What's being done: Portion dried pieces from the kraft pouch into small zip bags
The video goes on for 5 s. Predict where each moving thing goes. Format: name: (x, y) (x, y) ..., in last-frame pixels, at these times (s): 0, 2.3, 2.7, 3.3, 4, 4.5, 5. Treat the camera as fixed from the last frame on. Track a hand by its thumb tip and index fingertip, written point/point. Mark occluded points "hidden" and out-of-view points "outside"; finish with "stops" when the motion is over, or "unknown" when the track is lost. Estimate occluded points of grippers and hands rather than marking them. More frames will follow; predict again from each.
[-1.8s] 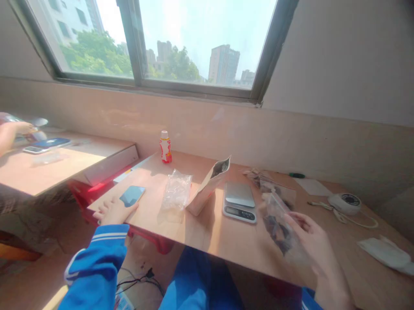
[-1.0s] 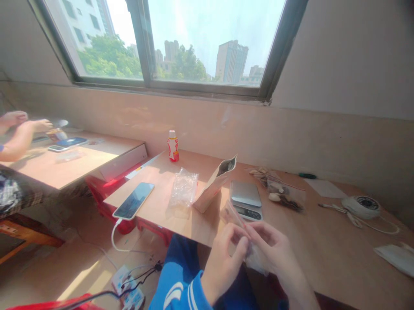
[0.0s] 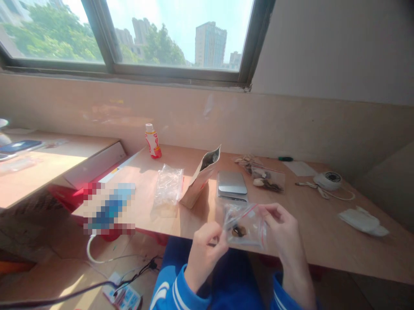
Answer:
small clear zip bag: (244, 226) (204, 208) (204, 208) (207, 205) (206, 205) (205, 205) (201, 206)
left hand: (227, 228)/(221, 249) (211, 213)/(209, 200) (213, 214)/(210, 199) (210, 209)/(206, 194) (210, 211)/(207, 195) (211, 210)/(208, 193) (208, 209)/(206, 195)

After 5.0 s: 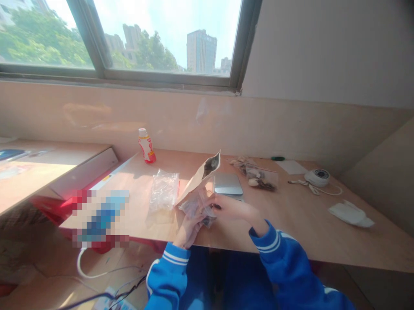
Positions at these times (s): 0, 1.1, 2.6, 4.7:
bunch of dried brown pieces: (213, 207) (218, 200) (200, 159) hidden
right hand: (214, 209)/(208, 217) (219, 197)/(211, 196) (209, 163)/(202, 159) (206, 221)/(204, 222)

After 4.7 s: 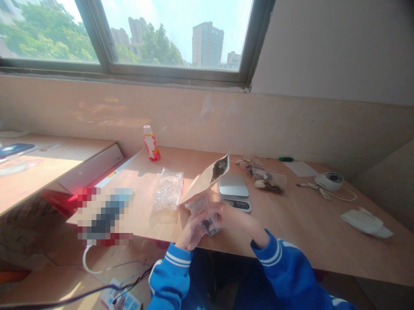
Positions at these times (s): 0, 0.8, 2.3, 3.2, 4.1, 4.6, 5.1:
small clear zip bag: (204, 215) (209, 218) (168, 185) (170, 187) (165, 189) stops
smartphone with charging cable: (108, 216) (108, 216) (108, 216) (108, 216) (110, 220) (110, 224) (107, 229)
dark dried pieces: (208, 225) (218, 150) hidden hidden hidden hidden hidden
left hand: (208, 211)/(212, 203) (203, 206)/(211, 203) (155, 176)/(147, 174) (165, 178)/(168, 173) (126, 216)/(107, 217) (129, 219)/(105, 220) (134, 212)/(124, 206)
right hand: (211, 223)/(209, 224) (220, 151)/(223, 151) (210, 183)/(220, 161) (194, 205)/(204, 183) (193, 212)/(198, 189) stops

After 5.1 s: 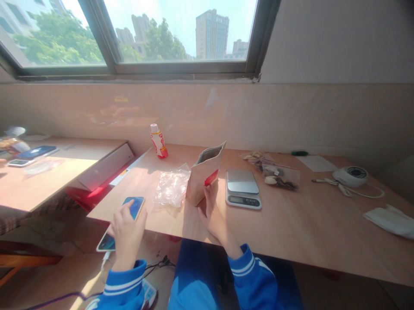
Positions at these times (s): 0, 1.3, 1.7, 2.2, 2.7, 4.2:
small clear zip bag: (281, 178) (281, 182) (280, 190) (280, 205) (258, 206) (228, 209)
left hand: (145, 208)/(136, 202) (214, 187)/(219, 180) (216, 192)/(219, 182) (215, 194)/(218, 186) unknown
right hand: (202, 207)/(205, 186) (284, 189)/(288, 183) (289, 191)/(290, 192) (283, 191)/(283, 195) (263, 193)/(260, 194) (228, 206)/(230, 209)

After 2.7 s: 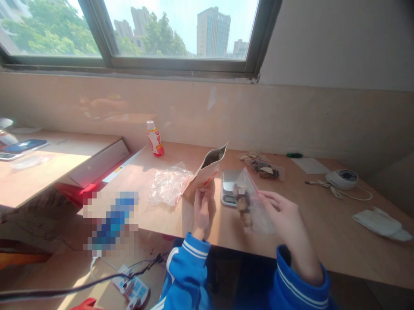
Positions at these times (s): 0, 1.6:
small clear zip bag: (252, 207) (225, 211)
right hand: (258, 194)/(255, 194) (223, 206)/(225, 209)

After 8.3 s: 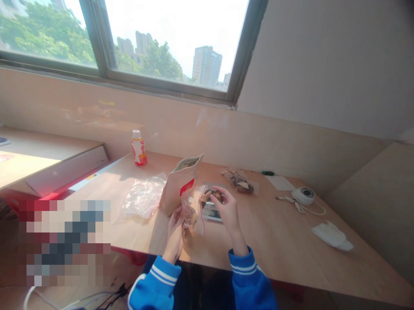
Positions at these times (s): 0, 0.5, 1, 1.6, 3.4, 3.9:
handful of dried brown slices: (212, 196) (197, 158) hidden hidden hidden hidden
single dried brown slice: hidden hidden (214, 229) (214, 229) (193, 164) hidden
right hand: (211, 194)/(212, 188) (195, 156)/(195, 150) (188, 159)/(180, 153) (213, 179)/(207, 181) (196, 169)/(191, 162) (196, 172)/(185, 163)

